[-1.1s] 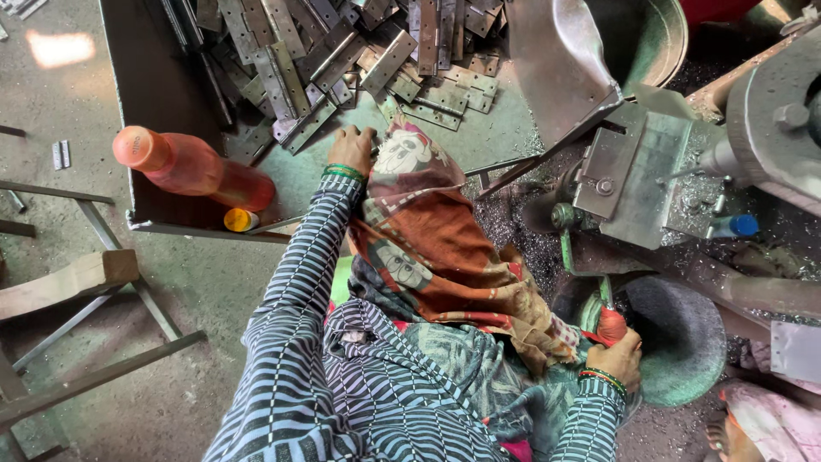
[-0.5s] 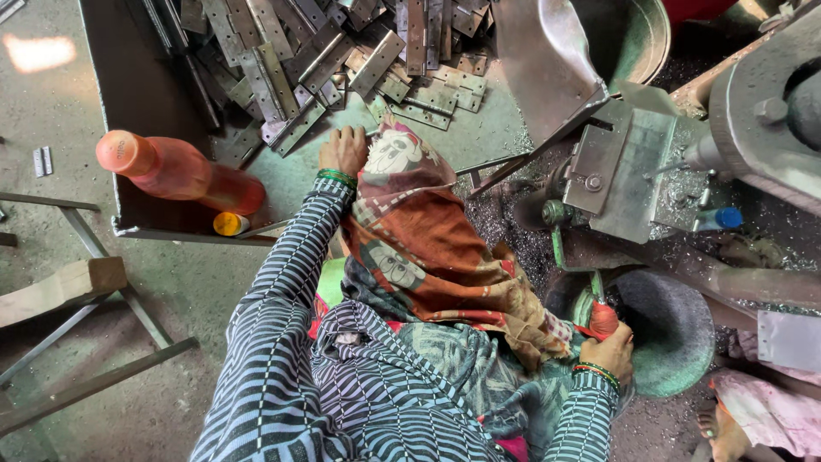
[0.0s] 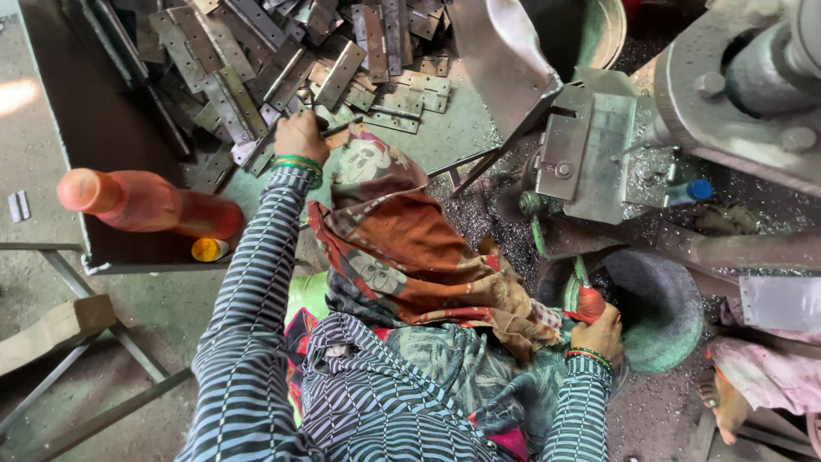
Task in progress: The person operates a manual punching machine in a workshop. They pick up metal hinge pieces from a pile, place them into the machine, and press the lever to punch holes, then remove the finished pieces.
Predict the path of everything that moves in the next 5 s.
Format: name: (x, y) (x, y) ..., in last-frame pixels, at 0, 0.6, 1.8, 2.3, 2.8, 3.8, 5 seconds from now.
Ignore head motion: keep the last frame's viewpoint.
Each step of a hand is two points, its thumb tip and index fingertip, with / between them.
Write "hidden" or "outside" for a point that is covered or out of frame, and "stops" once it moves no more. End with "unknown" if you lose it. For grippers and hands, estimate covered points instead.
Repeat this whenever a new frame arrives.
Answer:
steel hinge: (328, 130) (500, 134) (592, 193) (589, 195) (592, 192) stops
left hand: (319, 136)/(312, 120) (460, 149)/(464, 120) (564, 211)/(584, 177) (577, 222)/(581, 175) (578, 225)/(574, 171) (582, 216)/(585, 168) (585, 238)/(582, 186)

